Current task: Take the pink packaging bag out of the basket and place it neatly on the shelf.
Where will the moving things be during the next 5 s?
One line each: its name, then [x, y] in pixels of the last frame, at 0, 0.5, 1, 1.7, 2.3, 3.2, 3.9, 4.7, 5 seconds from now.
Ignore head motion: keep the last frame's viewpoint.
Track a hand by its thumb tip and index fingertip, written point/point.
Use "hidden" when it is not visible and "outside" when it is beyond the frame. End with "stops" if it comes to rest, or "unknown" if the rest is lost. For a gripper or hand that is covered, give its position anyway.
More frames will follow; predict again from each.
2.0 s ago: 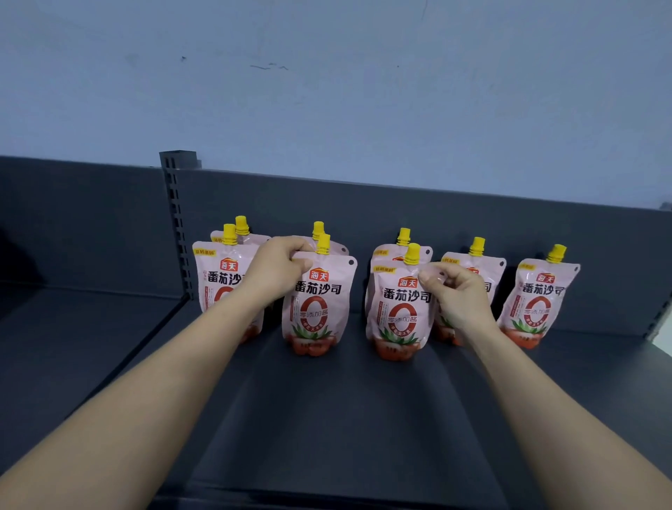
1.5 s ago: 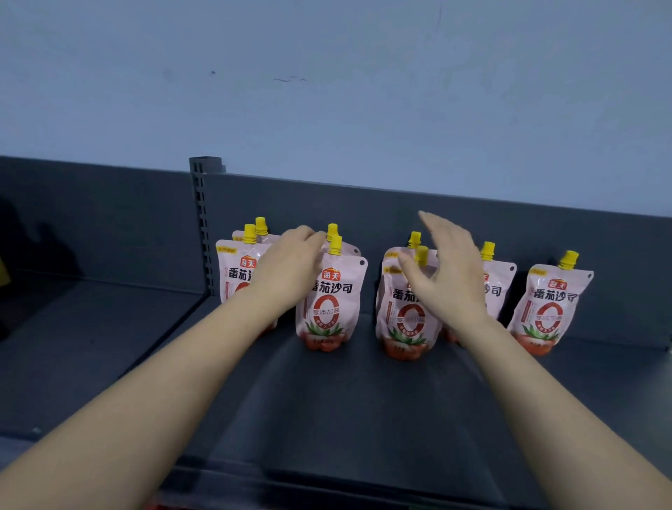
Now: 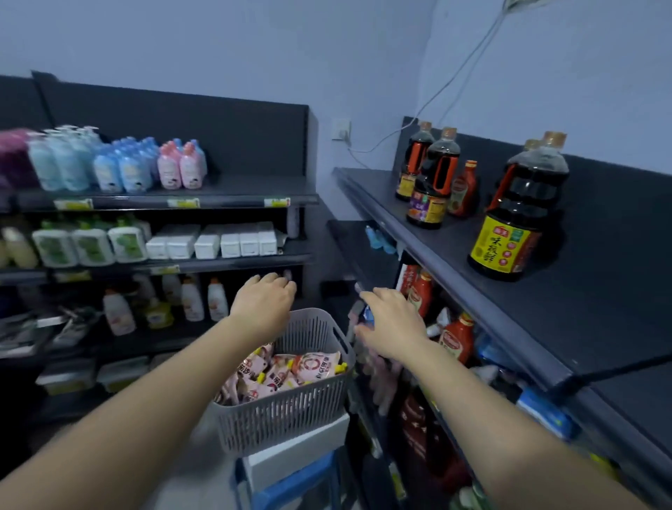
pink ketchup pouch with yellow cap: hidden [251, 397] [251, 397] [251, 397] [251, 385] [246, 363] [263, 320] [358, 290] [451, 314]
pink ketchup pouch with yellow cap: [315, 366] [315, 366] [315, 366] [315, 366] [296, 353] [294, 338] [310, 321] [413, 312] [537, 360]
left hand: [287, 307]/[292, 282] [234, 330]/[244, 320] [234, 379]/[243, 375] [243, 376]/[250, 375] [242, 359]/[245, 363] [246, 344]/[248, 342] [261, 296]/[267, 295] [363, 259]/[368, 258] [460, 272]/[464, 273]
right hand: [355, 325]/[361, 294] [310, 338]/[317, 322] [315, 357]/[321, 348] [320, 366]/[321, 350] [307, 335]/[305, 337] [302, 328]/[304, 328] [313, 300]/[315, 303] [438, 284]/[434, 285] [582, 323]/[579, 325]

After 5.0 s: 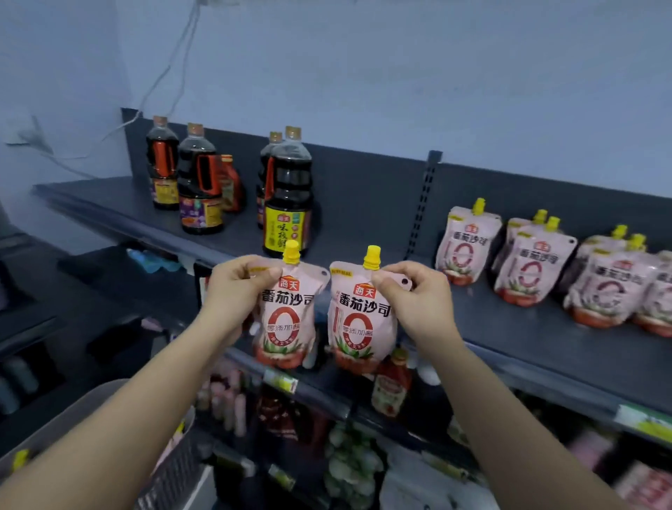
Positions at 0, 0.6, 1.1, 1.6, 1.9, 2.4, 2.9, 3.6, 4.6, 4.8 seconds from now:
pink ketchup pouch with yellow cap: [286, 312] [513, 300] [643, 292] outside outside outside outside outside outside hidden
pink ketchup pouch with yellow cap: [361, 315] [651, 328] outside outside outside outside outside outside hidden hidden
left hand: [277, 271]/[283, 272] [515, 256]/[525, 254] [650, 249]/[659, 248] outside outside outside outside outside [449, 266]/[435, 235] [363, 290]/[355, 265]
right hand: [373, 275]/[374, 278] [649, 274]/[655, 274] outside outside outside outside outside outside [519, 271]/[511, 229] [448, 286]/[437, 242]

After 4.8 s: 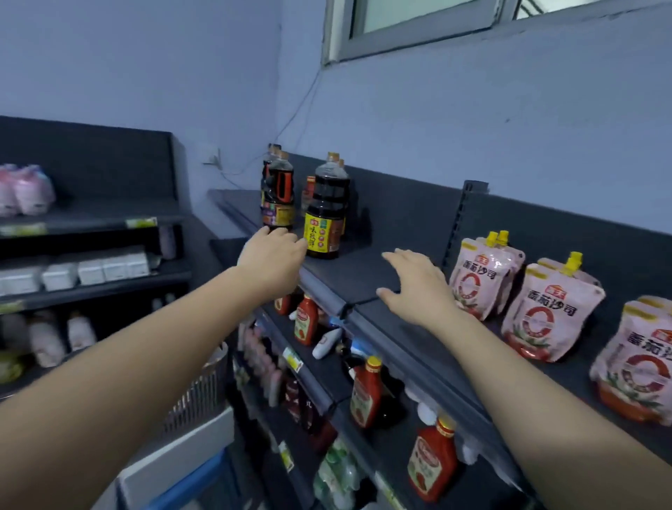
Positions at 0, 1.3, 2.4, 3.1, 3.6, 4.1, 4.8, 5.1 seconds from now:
pink ketchup pouch with yellow cap: hidden [106, 382] [121, 427] [140, 377] [188, 288] [272, 243] [417, 268] [446, 281]
pink ketchup pouch with yellow cap: hidden [145, 363] [156, 410] [164, 354] [212, 266] [269, 211] [436, 261] [484, 282]
left hand: [296, 266]/[300, 248] [101, 343]/[101, 336] [114, 408]/[109, 403] [134, 369]/[128, 370] [184, 280]/[189, 275] [275, 220]/[280, 214] [416, 238]/[420, 232] [447, 251]/[452, 247]
right hand: [377, 286]/[385, 248] [169, 326]/[172, 310] [169, 400]/[179, 398] [173, 351]/[173, 355] [236, 265]/[233, 268] [328, 217]/[319, 217] [511, 263]/[502, 264] [557, 289]/[547, 289]

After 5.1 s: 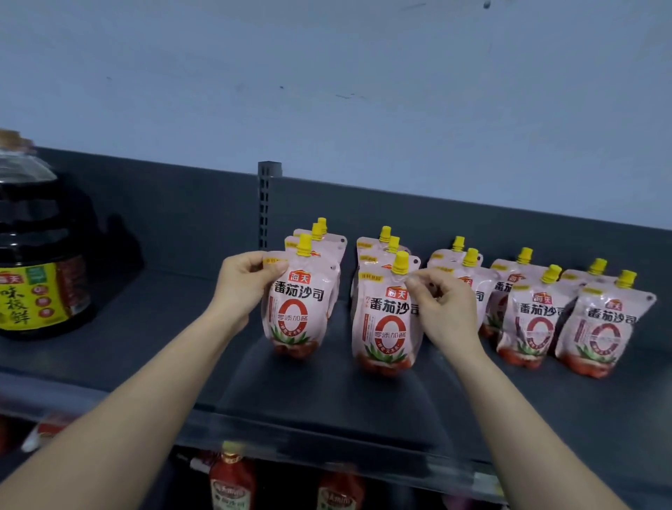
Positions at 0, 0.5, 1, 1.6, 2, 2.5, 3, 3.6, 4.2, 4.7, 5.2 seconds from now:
pink ketchup pouch with yellow cap: [295, 302] [298, 298] [297, 298] [300, 297] [299, 299] [300, 300] [301, 298] [295, 281] [294, 241] [302, 251] [306, 252]
left hand: [285, 265]/[289, 258] [287, 264]/[291, 258] [288, 265]/[292, 263] [284, 269]/[285, 257] [276, 278]/[276, 279] [278, 272]/[279, 280] [280, 277]/[289, 263] [279, 270]/[280, 273] [292, 263]/[288, 219] [298, 271]/[301, 230] [298, 299]/[301, 234]
right hand: [407, 277]/[404, 281] [405, 277]/[398, 276] [399, 279]/[408, 264] [342, 250]/[370, 214] [335, 272]/[340, 243] [342, 271]/[336, 274] [328, 279]/[334, 269] [319, 246]/[320, 237] [312, 237]/[305, 239] [319, 235]/[311, 252] [320, 243]/[313, 249]

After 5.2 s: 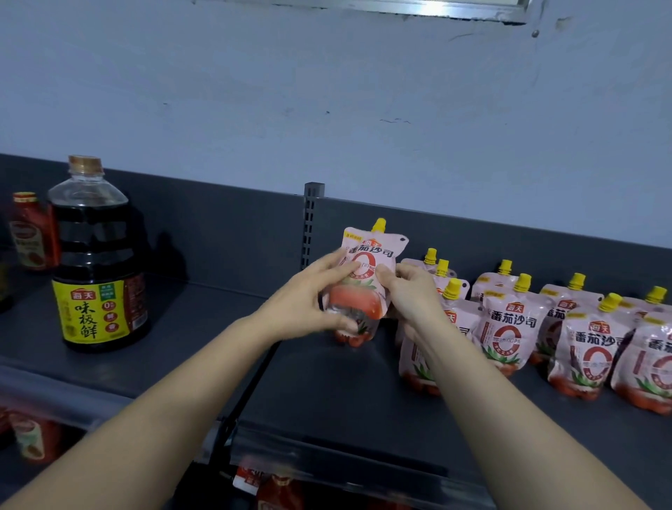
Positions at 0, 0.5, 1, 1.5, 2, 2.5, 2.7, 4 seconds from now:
pink ketchup pouch with yellow cap: [362, 276] [345, 307] [346, 316] [344, 316] [340, 319] [340, 319] [340, 319] [351, 319]
left hand: [359, 323]/[357, 258] [329, 307]/[331, 297] [334, 313]/[337, 302] [334, 311]/[338, 301] [313, 326]/[303, 290] [268, 348]/[254, 312] [292, 345]/[278, 311] [339, 341]/[343, 308]
right hand: [375, 266]/[368, 272] [368, 296]/[368, 285] [375, 280]/[372, 270] [365, 284]/[368, 264] [351, 288]/[357, 246] [315, 323]/[323, 285] [352, 308]/[362, 281] [376, 285]/[385, 293]

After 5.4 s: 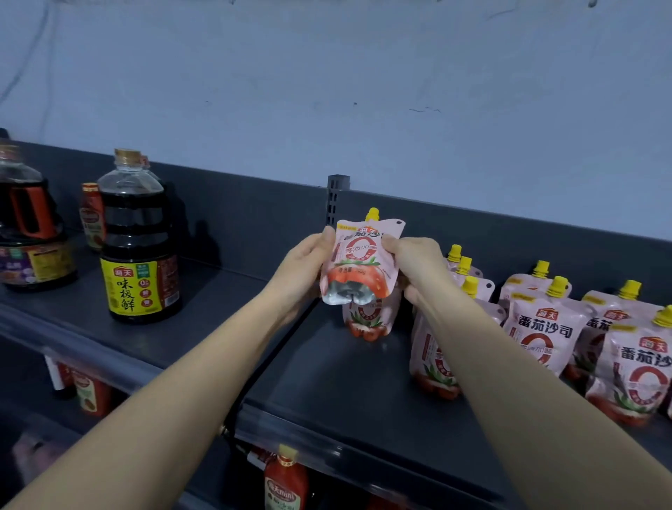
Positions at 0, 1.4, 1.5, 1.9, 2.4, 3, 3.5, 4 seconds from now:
pink ketchup pouch with yellow cap: [360, 261] [354, 250] [351, 261] [358, 304] [361, 312] [370, 308] [370, 308] hidden
left hand: [341, 232]/[351, 242] [341, 303]/[347, 263] [344, 289]/[343, 260] [345, 319]/[347, 292] [349, 329]/[352, 301] [244, 322]/[236, 293] outside outside
right hand: [382, 241]/[381, 252] [382, 227]/[369, 234] [378, 241]/[367, 240] [389, 269]/[381, 276] [387, 272]/[387, 268] [291, 285]/[299, 245] [28, 420]/[36, 360] outside

